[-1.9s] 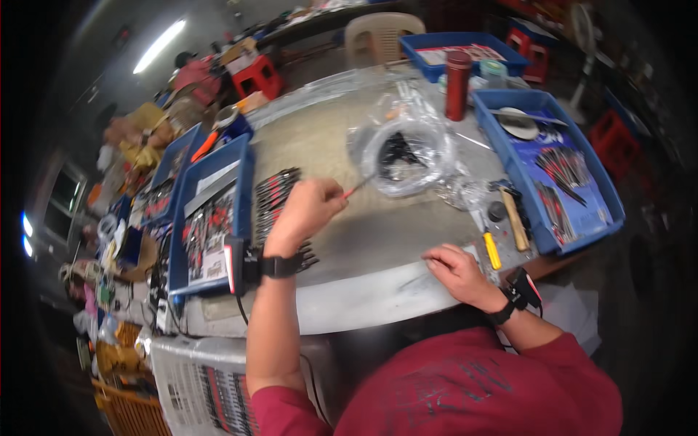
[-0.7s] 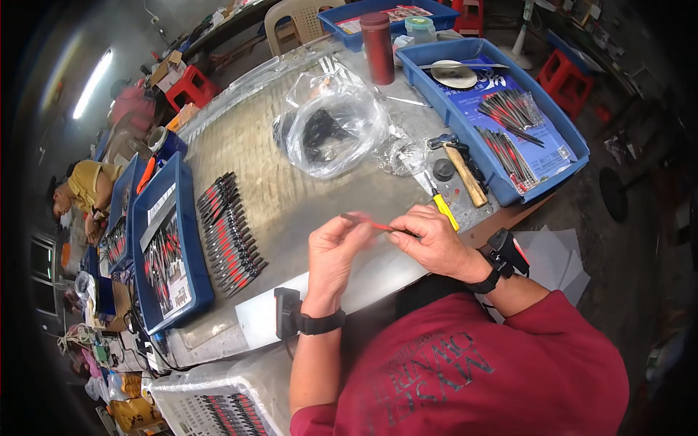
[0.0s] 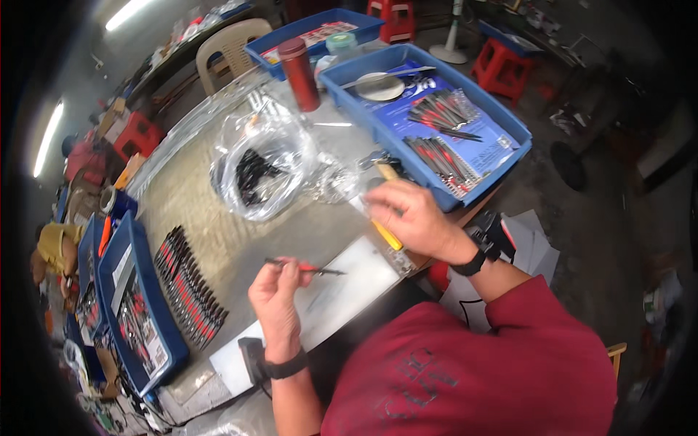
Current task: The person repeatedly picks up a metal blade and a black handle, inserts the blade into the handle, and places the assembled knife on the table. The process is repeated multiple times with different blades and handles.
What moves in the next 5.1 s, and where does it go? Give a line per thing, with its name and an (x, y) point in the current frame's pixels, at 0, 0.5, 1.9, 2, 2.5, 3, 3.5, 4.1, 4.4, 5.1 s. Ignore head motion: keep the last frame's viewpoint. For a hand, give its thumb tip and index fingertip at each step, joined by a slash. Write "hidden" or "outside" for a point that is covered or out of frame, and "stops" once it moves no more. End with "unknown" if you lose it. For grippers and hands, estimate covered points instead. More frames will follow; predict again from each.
red and black metal blade: (305, 268) (312, 274) (340, 286) (340, 286) (344, 286) (346, 285) (346, 286) (346, 286) (347, 294) (331, 280)
left hand: (289, 262)/(293, 261) (302, 269)/(302, 269) (334, 280)/(338, 277) stops
right hand: (373, 211)/(369, 199) (455, 146)/(456, 146) (351, 287)/(344, 283) (350, 288)/(345, 284) (351, 289)/(346, 287) (352, 289)/(348, 287) (353, 287)/(349, 287) (352, 288)/(347, 287) (347, 272)/(348, 270) (336, 263)/(339, 264)

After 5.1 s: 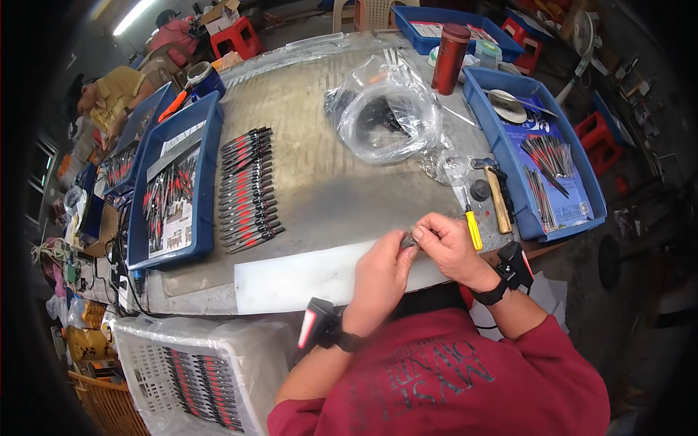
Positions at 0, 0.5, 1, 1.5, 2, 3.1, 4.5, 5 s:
red and black metal blade: (404, 244) (390, 232) (382, 239) (383, 239) (381, 235) (390, 250) (396, 268) (402, 273)
red and black metal blade: (407, 245) (392, 234) (384, 241) (386, 241) (383, 236) (391, 253) (397, 270) (402, 274)
small black plastic handle cap: hidden hidden hidden hidden (397, 157) (406, 240) (407, 263) (412, 269)
left hand: (413, 249)/(405, 235) (388, 241)/(382, 236) (382, 246)/(373, 247) (383, 246)/(374, 246) (380, 244)/(373, 240) (389, 262)/(377, 259) (396, 274)/(389, 267) (403, 279)/(393, 272)
right hand: (416, 232)/(417, 234) (402, 209)/(409, 218) (372, 125)/(368, 122) (380, 138)/(380, 137) (396, 144)/(390, 138) (418, 227)/(414, 223) (417, 266)/(412, 255) (419, 272)/(416, 259)

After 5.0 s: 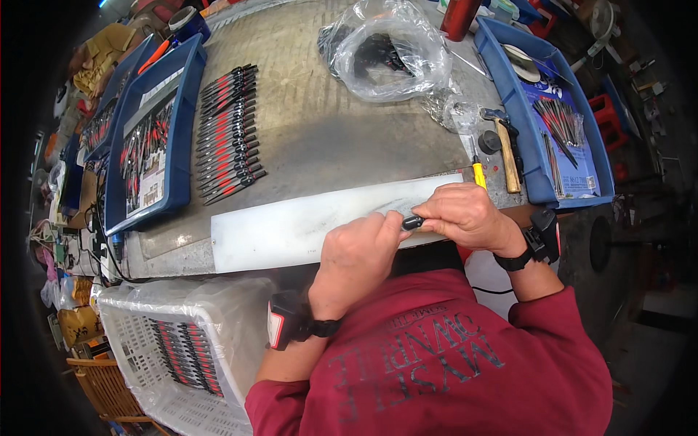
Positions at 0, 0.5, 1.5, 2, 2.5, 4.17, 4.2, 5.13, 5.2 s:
red and black metal blade: (400, 227) (402, 227) (403, 219) (403, 215) (401, 215) (390, 203) stops
red and black metal blade: (400, 228) (402, 228) (403, 220) (403, 216) (401, 217) (391, 204) stops
small black plastic handle cap: (412, 222) (412, 224) (414, 216) (414, 212) (412, 213) (402, 200) stops
left hand: (401, 233)/(391, 225) (406, 234)/(391, 232) (407, 226)/(391, 226) (406, 223)/(395, 218) (403, 223)/(399, 211) (389, 213)/(380, 208) stops
right hand: (420, 226)/(417, 211) (422, 229)/(422, 216) (425, 220)/(425, 208) (425, 215)/(423, 202) (423, 216)/(421, 202) (463, 123)/(464, 122) (463, 123)/(464, 123) (466, 113)/(468, 113) (468, 115)/(467, 115)

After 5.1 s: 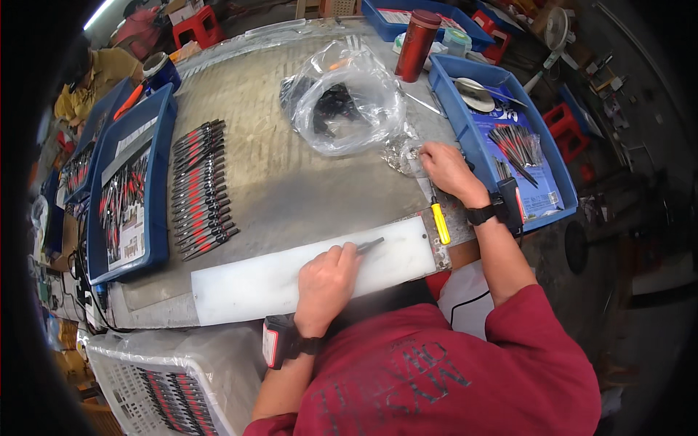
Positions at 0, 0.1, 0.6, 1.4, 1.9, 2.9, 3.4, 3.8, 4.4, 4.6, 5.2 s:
right hand: (423, 155)/(425, 153) (424, 156)/(424, 156) (380, 242)/(382, 239) (378, 241)/(380, 240) (389, 212)/(392, 207) (419, 153)/(423, 154) (382, 241)/(386, 238) (379, 245)/(384, 243) (379, 237)/(382, 229) (374, 242)/(373, 232) (370, 243)/(368, 242)

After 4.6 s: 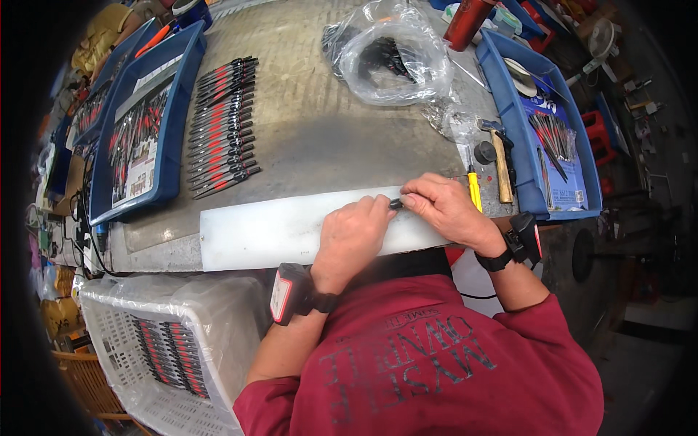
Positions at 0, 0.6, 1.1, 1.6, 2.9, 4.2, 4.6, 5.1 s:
red and black metal blade: (388, 206) (392, 206) (392, 207) (390, 209) (400, 237) (392, 226) stops
red and black metal blade: (388, 207) (392, 207) (392, 208) (390, 210) (401, 238) (393, 227) stops
small black plastic handle cap: (396, 204) (399, 204) (399, 205) (396, 207) (406, 235) (398, 223) stops
left hand: (391, 215)/(378, 215) (392, 217)/(387, 206) (393, 218)/(386, 208) (394, 219)/(381, 217) (399, 229)/(381, 240) (392, 215)/(375, 233) (398, 225)/(378, 235) (391, 212)/(376, 231)
right hand: (406, 200)/(405, 191) (404, 200)/(400, 199) (403, 197)/(399, 197) (401, 201)/(396, 200) (411, 242)/(411, 233) (399, 230)/(402, 221) (405, 235)/(402, 225) (402, 232)/(402, 218)

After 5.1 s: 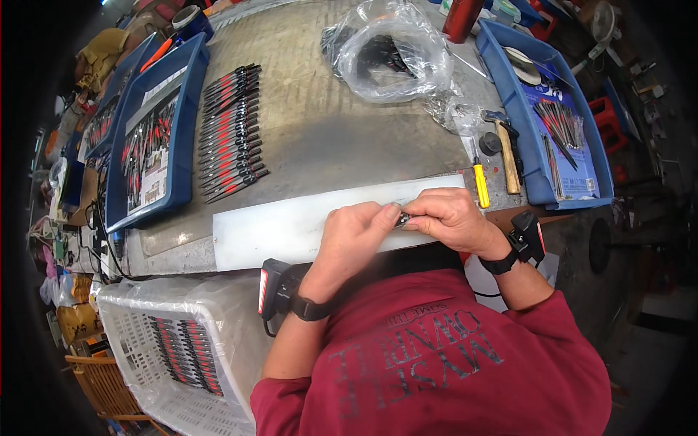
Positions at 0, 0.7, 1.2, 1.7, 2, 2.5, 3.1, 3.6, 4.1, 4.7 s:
red and black metal blade: (398, 221) hidden hidden hidden hidden (330, 160) (230, 106) (232, 102) hidden hidden
red and black metal blade: (399, 222) hidden hidden hidden hidden (330, 162) (231, 107) (232, 103) hidden hidden
small black plastic handle cap: (404, 218) hidden hidden hidden (406, 206) (342, 155) (243, 100) (246, 95) hidden hidden
left hand: (396, 207)/(383, 227) (400, 219)/(380, 230) (397, 212)/(380, 226) (397, 211)/(379, 226) (397, 212)/(385, 211) (338, 168)/(328, 157) (238, 111)/(231, 111) (243, 109)/(239, 102) (203, 98)/(203, 96) (183, 166)/(180, 170)
right hand: (407, 226)/(407, 213) (405, 228)/(403, 219) (402, 224)/(401, 212) (406, 222)/(402, 213) (409, 210)/(406, 201) (407, 201)/(403, 179) (404, 207)/(398, 195) (405, 207)/(401, 196) (406, 205)/(401, 194) (407, 200)/(403, 191)

